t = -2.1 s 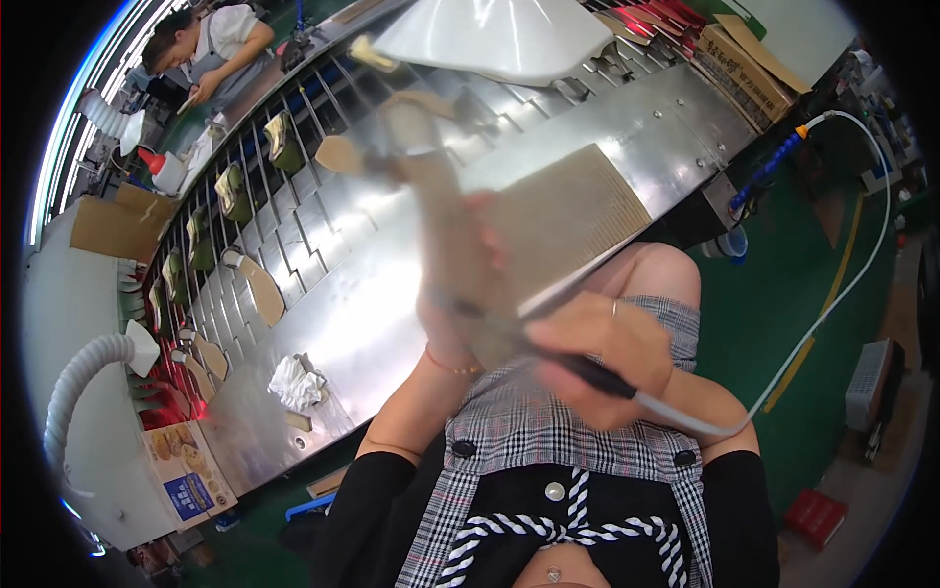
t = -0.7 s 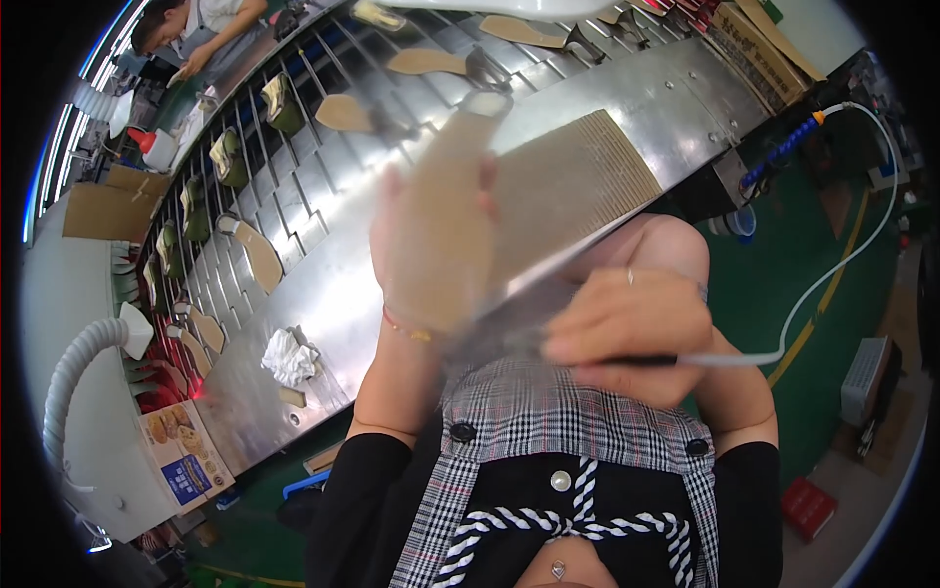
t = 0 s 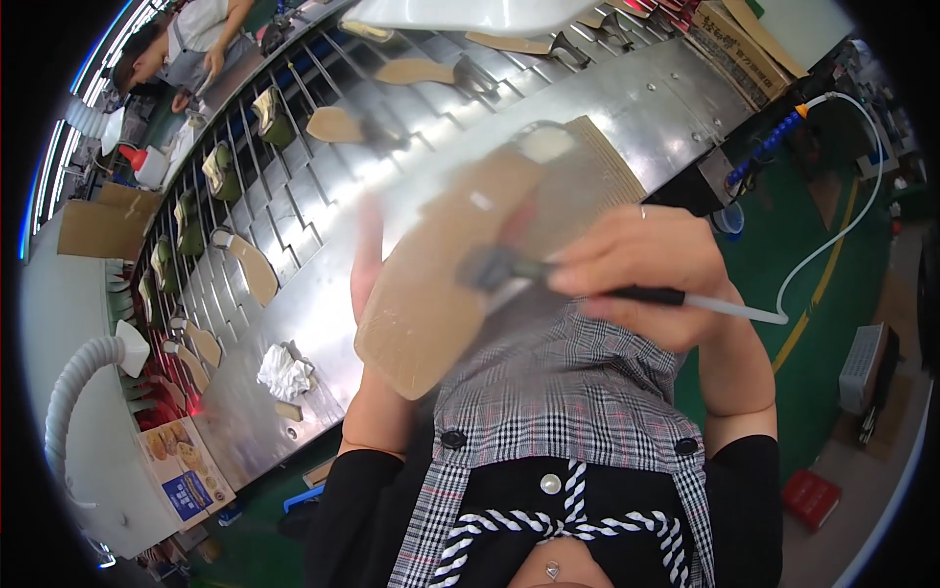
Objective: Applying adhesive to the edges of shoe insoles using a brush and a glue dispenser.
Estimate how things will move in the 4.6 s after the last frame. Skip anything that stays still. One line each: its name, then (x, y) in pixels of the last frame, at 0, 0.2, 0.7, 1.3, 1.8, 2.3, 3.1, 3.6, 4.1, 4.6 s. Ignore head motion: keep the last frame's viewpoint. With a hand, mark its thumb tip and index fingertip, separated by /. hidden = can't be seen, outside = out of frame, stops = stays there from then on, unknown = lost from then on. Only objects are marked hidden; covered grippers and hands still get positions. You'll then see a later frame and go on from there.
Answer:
black glue brush with feed tube: (580, 281) (606, 298) (619, 291) (619, 229) (523, 350) (523, 365) (551, 365) (570, 330) (581, 250) (543, 256)
tan high-heel shoe sole: (448, 265) (450, 267) (439, 278) (420, 291) (419, 225) (425, 255) (424, 270) (413, 277) (304, 211) (259, 197)
tan high-heel shoe sole: (251, 268) (251, 268) (251, 268) (251, 268) (251, 268) (251, 268) (251, 268) (251, 268) (251, 268) (249, 240)
left hand: (359, 203)/(481, 182) (348, 216)/(482, 190) (330, 240)/(456, 211) (337, 253)/(436, 237) (475, 304)/(455, 251) (468, 291)/(443, 267) (442, 334)/(424, 279) (415, 353)/(395, 293) (334, 232)/(326, 220) (268, 243)/(249, 246)
right hand: (594, 316)/(577, 292) (615, 338)/(601, 306) (615, 323)/(600, 298) (639, 256)/(624, 217) (524, 360)/(514, 335) (523, 364)/(508, 336) (550, 368)/(527, 348) (572, 350)/(557, 314) (628, 292)/(609, 249) (570, 270)/(552, 241)

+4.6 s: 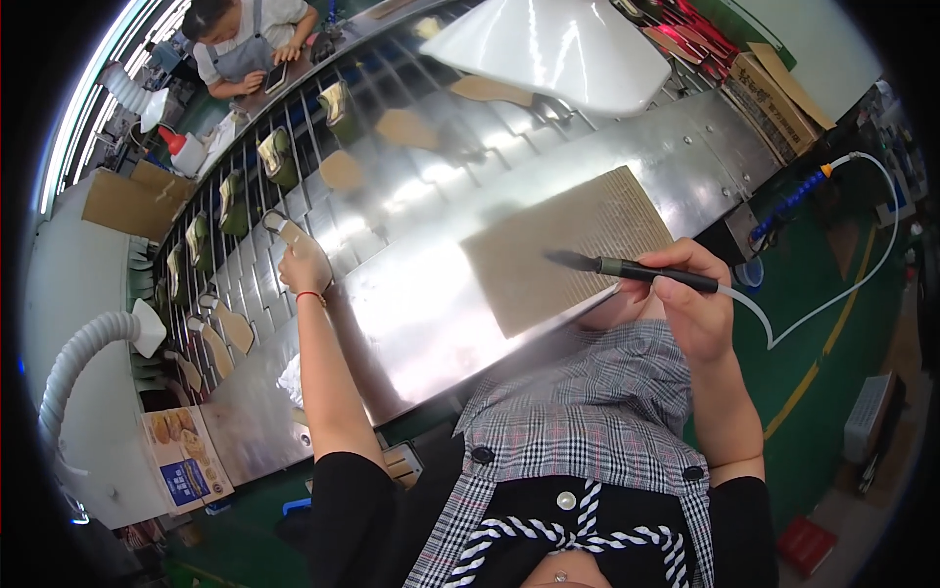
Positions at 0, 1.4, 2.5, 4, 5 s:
black glue brush with feed tube: (634, 270) (556, 396) (543, 437) (628, 324) (555, 401)
tan high-heel shoe sole: (295, 240) (483, 266) (457, 273) (468, 324) (452, 268)
left hand: (318, 245)/(295, 245) (444, 244)/(469, 191) (400, 227)/(468, 191) (361, 273)/(473, 251) (505, 356)/(506, 305)
right hand: (659, 284)/(642, 258) (560, 411)/(566, 384) (554, 447)/(527, 433) (636, 356)/(626, 330) (553, 414)/(544, 388)

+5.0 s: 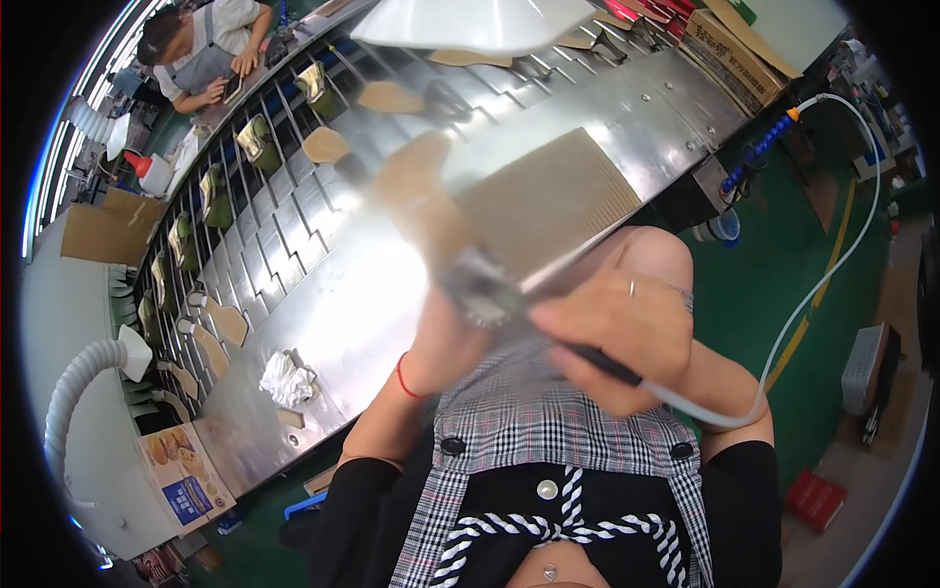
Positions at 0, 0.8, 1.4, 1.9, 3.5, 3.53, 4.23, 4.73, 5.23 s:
black glue brush with feed tube: (558, 335) (556, 344) (579, 359) (588, 326) (466, 243) (472, 239) (537, 226) (535, 239) (544, 256)
tan high-heel shoe sole: (438, 228) (434, 268) (427, 278) (417, 294) (354, 332) (350, 332) (252, 269) (247, 276) (298, 221)
left hand: (500, 313)/(495, 259) (481, 311)/(468, 282) (450, 340)/(437, 297) (441, 354)/(420, 317) (412, 314)/(452, 259) (410, 314)/(451, 256) (311, 301)/(354, 241) (308, 306)/(346, 242) (340, 234)/(340, 232)
right hand: (558, 351)/(546, 320) (574, 365)/(545, 343) (590, 378)/(566, 367) (599, 353)/(582, 331) (462, 323)/(444, 307) (467, 316)/(450, 299) (518, 268)/(525, 232) (519, 277)/(519, 259) (537, 293)/(524, 274)

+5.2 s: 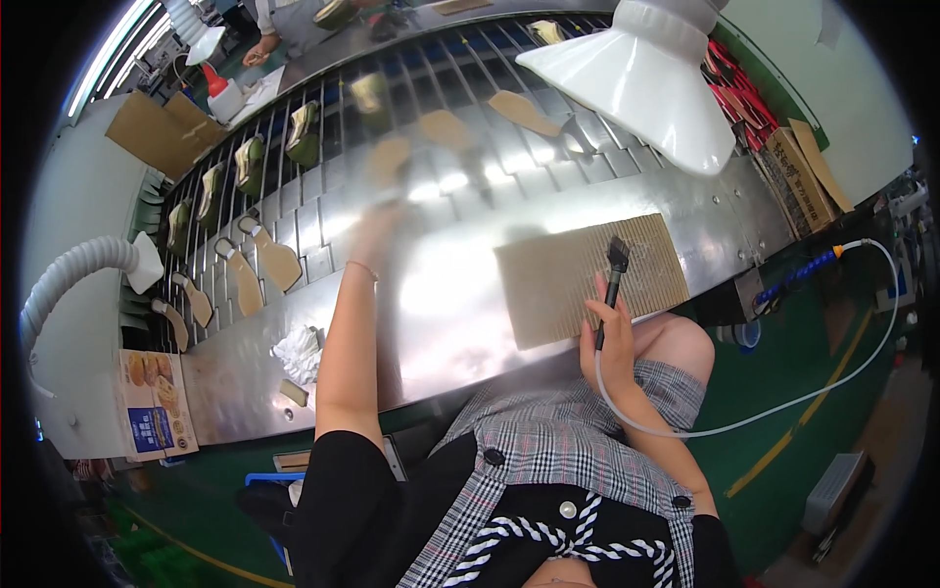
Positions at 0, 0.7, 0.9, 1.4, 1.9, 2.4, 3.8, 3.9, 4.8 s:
black glue brush with feed tube: (609, 294) (628, 295) (643, 289) (635, 320) (606, 370) (543, 451) (545, 422) (554, 401) (585, 451)
tan high-heel shoe sole: (275, 259) (272, 265) (290, 204) (556, 375) (559, 348) (511, 331) (475, 375) (475, 368) (467, 384)
left hand: (402, 205)/(398, 203) (284, 256)/(278, 263) (265, 218)/(274, 210) (479, 294)/(525, 289) (514, 320)/(531, 279) (470, 288)/(499, 228) (427, 249)/(498, 230) (430, 249)/(504, 234) (397, 275)/(519, 282)
right hand: (589, 326)/(590, 304) (625, 312)/(623, 286) (670, 299)/(645, 278) (691, 332)/(644, 302) (603, 391)/(596, 351) (559, 454)/(554, 427) (556, 448)/(538, 430) (559, 426)/(544, 403) (598, 464)/(574, 457)

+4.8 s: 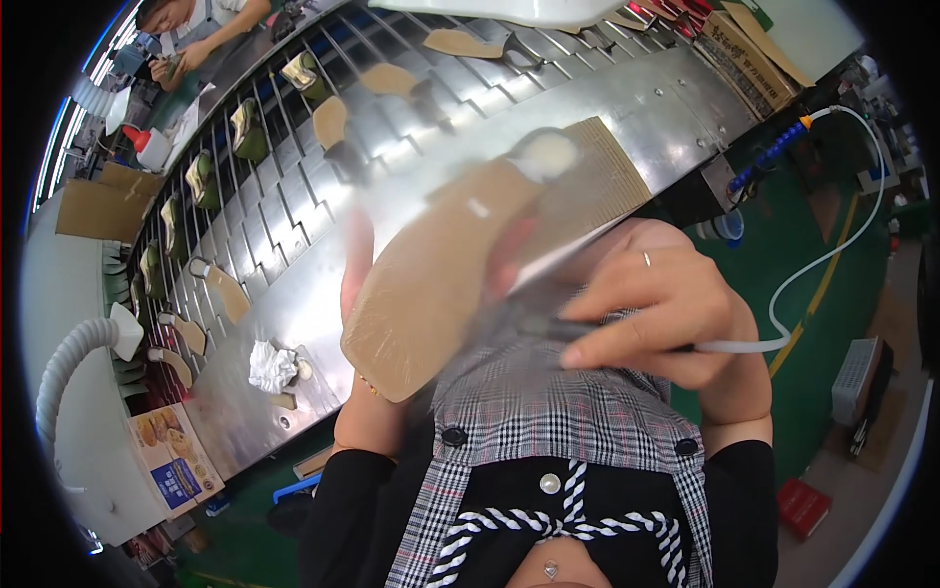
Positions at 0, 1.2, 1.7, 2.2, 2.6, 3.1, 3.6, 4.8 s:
black glue brush with feed tube: (595, 334) (600, 262) (506, 382) (497, 390) (512, 393) (528, 391) (517, 363) (453, 332)
tan high-heel shoe sole: (441, 272) (388, 303) (425, 227) (420, 244) (408, 260) (402, 275) (379, 291) (349, 241)
left hand: (348, 211)/(476, 184) (310, 282)/(392, 267) (475, 332)/(464, 273) (446, 286)/(430, 266) (431, 300)/(412, 268) (424, 331)/(407, 291) (381, 343)/(369, 308) (431, 311)/(421, 261)
right hand: (613, 346)/(585, 340) (633, 309)/(607, 278) (533, 380)/(508, 355) (513, 402)/(474, 392) (512, 413)/(478, 400) (536, 415)/(496, 408) (530, 404)/(493, 396) (442, 416)/(424, 415)

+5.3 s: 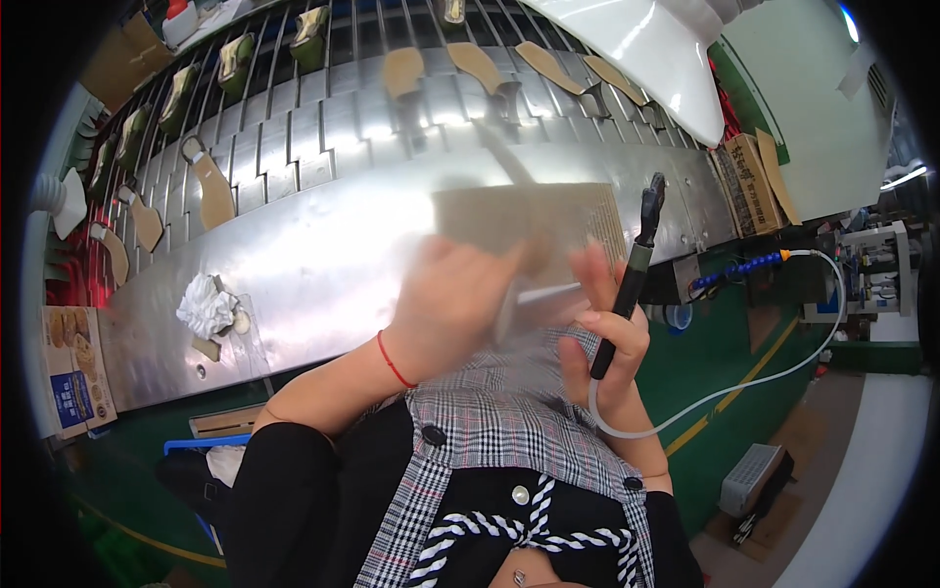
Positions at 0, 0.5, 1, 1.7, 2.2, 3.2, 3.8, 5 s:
black glue brush with feed tube: (630, 279) (537, 249) (643, 273) (613, 243) (531, 275) (589, 244) (596, 294) (598, 290)
tan high-heel shoe sole: (526, 206) (499, 203) (473, 221) (432, 232) (325, 111) (328, 126) stops
tan high-heel shoe sole: (211, 187) (211, 187) (211, 187) (211, 187) (211, 187) (211, 187) (211, 187) (247, 182)
ribbed tan rectangular mat: (526, 240) (526, 240) (526, 240) (526, 240) (526, 240) (509, 240) (507, 242) (517, 252)
left hand: (500, 292)/(514, 249) (490, 296)/(508, 249) (474, 297)/(495, 246) (467, 302)/(485, 256) (355, 136)/(342, 137) (475, 322)/(439, 234) (471, 321)/(436, 236) (242, 172)/(238, 164)
right hand: (553, 334)/(585, 317) (514, 286)/(528, 261) (571, 308)/(605, 293) (560, 275)/(570, 264) (496, 314)/(513, 291) (556, 259)/(578, 236) (611, 335)/(617, 296) (624, 312)/(603, 279)

